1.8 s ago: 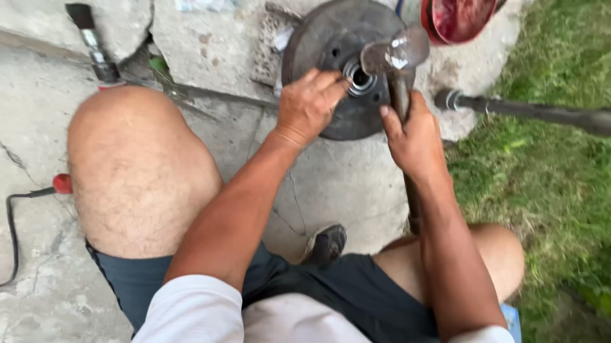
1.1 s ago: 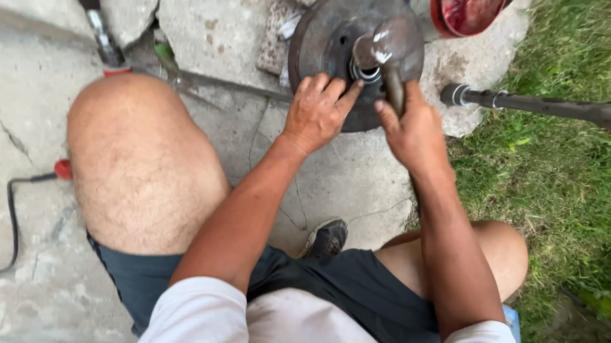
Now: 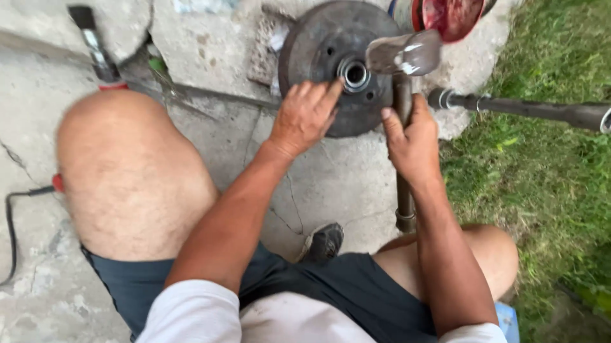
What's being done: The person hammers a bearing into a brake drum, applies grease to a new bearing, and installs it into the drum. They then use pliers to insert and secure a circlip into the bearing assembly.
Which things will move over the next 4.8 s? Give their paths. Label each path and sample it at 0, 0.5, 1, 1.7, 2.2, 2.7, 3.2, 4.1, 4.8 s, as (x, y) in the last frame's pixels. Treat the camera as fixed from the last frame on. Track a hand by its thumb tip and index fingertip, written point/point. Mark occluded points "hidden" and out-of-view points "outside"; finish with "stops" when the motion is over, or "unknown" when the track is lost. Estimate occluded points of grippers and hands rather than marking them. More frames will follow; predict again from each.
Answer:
short-handled metal sledge hammer: (403, 81) (392, 103) (381, 117) (367, 104) (483, 127) (375, 84) (402, 63) (485, 141) (360, 176)
left hand: (336, 108)/(343, 86) (334, 107)/(341, 82) (330, 103)/(321, 49) (333, 109)/(298, 39) (332, 112)/(292, 40) (333, 112)/(292, 42) (333, 109)/(296, 41) (329, 111)/(294, 46) (330, 105)/(297, 42)
right hand: (383, 112)/(395, 111) (378, 128)/(391, 126) (369, 139)/(384, 140) (358, 133)/(378, 121) (423, 154)/(436, 125) (356, 117)/(376, 104) (385, 106)/(393, 100) (456, 157)/(468, 167) (367, 197)/(376, 185)

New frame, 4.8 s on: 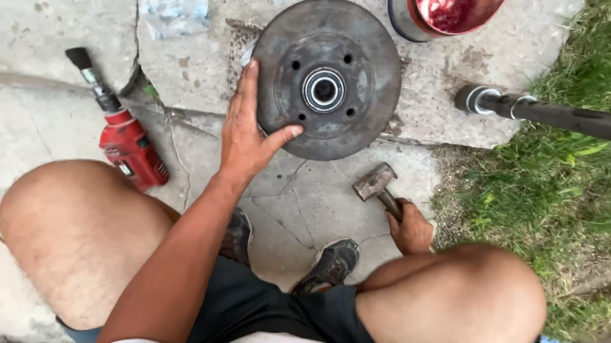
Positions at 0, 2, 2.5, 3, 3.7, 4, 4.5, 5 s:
short-handled metal sledge hammer: (381, 190) (494, 145) (391, 107) (386, 69) (340, 70) (447, 128) (379, 205) (361, 203)
left hand: (301, 128)/(252, 64) (304, 128)/(301, 76) (316, 125)/(269, 65) (345, 135)/(269, 71) (343, 135)/(257, 74) (340, 135)/(293, 78) (334, 122)/(314, 105) (336, 115)/(316, 95)
right hand: (387, 214)/(399, 200) (401, 183)/(443, 174) (368, 148)/(390, 150) (370, 120)/(397, 121) (334, 118)/(360, 106) (435, 171)/(471, 161) (448, 204)/(447, 189) (485, 195)/(481, 182)

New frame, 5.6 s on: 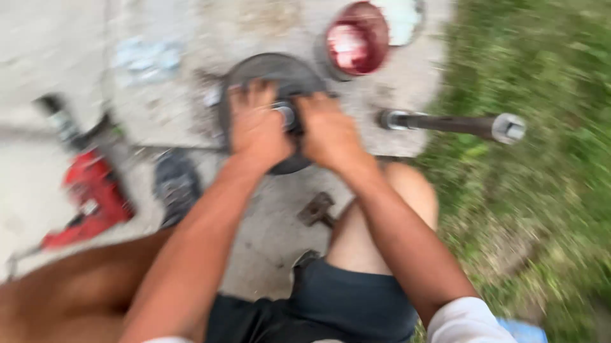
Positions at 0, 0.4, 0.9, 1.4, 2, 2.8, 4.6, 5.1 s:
worn steel wheel bearing: (284, 115) (290, 109) (172, 49) (278, 107) (331, 127) (343, 102) (355, 65) (354, 58)
clear plastic bag with blue print: (149, 60) (149, 60) (149, 60) (149, 60) (149, 60) (220, 83) (257, 75) (265, 59)
left hand: (293, 137)/(279, 111) (294, 129)/(296, 119) (174, 45)/(175, 43) (233, 72)/(232, 67) (140, 40)/(124, 28) (197, 61)/(185, 65) (248, 59)/(227, 22) (261, 61)/(241, 19)
right hand: (300, 143)/(294, 102) (312, 133)/(304, 96) (305, 112)/(307, 92) (271, 102)/(279, 71) (325, 128)/(334, 97) (344, 107)/(360, 64) (351, 68)/(358, 37) (336, 64)/(376, 42)

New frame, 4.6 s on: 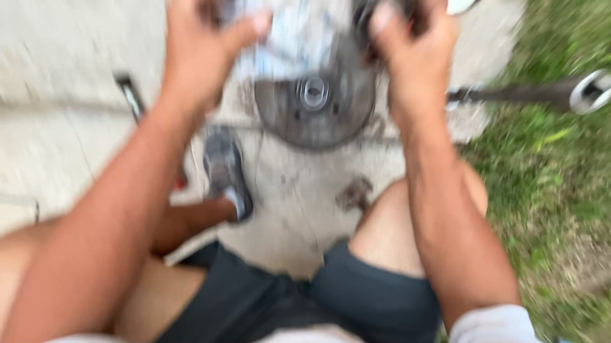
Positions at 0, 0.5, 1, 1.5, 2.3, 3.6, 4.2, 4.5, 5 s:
worn steel wheel bearing: (380, 17) (380, 13) (357, 41) (356, 25) (349, 92) (356, 75) (360, 42) (342, 51) (325, 71)
clear plastic bag with blue print: (282, 40) (292, 21) (291, 29) (291, 39) (301, 22) (316, 57) (324, 52) (320, 54) (319, 73)
left hand: (270, 21)/outside (284, 23)/outside (289, 30)/outside (287, 46)/(261, 8) (302, 45)/outside (319, 85)/(320, 20) (305, 84)/(319, 21) (312, 72)/(300, 13) (303, 94)/(318, 39)
right hand: (373, 20)/outside (362, 22)/outside (357, 30)/(373, 9) (354, 41)/(363, 0) (331, 96)/(329, 59) (355, 76)/(366, 45) (368, 42)/(392, 33) (345, 52)/(372, 36) (334, 56)/(350, 50)

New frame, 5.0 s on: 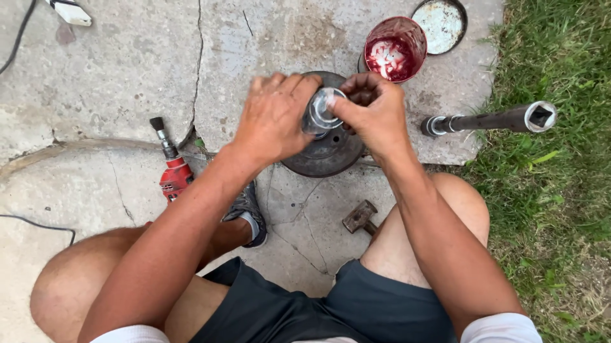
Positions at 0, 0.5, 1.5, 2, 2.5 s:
worn steel wheel bearing: (325, 109) (310, 111) (297, 132) (282, 140) (280, 127)
clear plastic bag with blue print: (318, 111) (308, 111) (289, 153) (274, 158) (284, 135)
left hand: (307, 128)/(318, 83) (325, 139)/(314, 104) (294, 110)/(317, 110) (259, 80)/(308, 116) (279, 117)/(293, 103)
right hand: (330, 97)/(345, 91) (321, 108)/(333, 97) (301, 149)/(303, 106) (305, 139)/(308, 129) (303, 115)/(308, 106)

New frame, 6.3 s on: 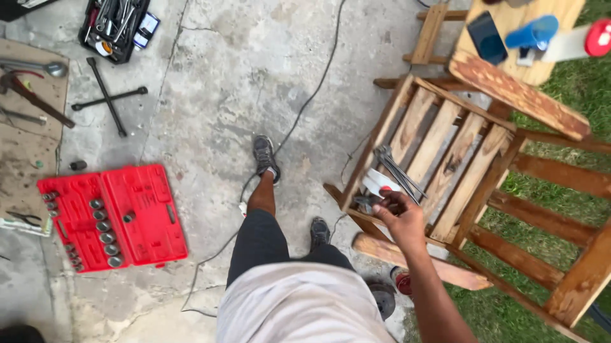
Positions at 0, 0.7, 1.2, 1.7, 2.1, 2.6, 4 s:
left hand: (189, 309)/(196, 316) outside outside outside outside outside outside
right hand: (373, 207)/(381, 193) outside outside outside outside outside outside

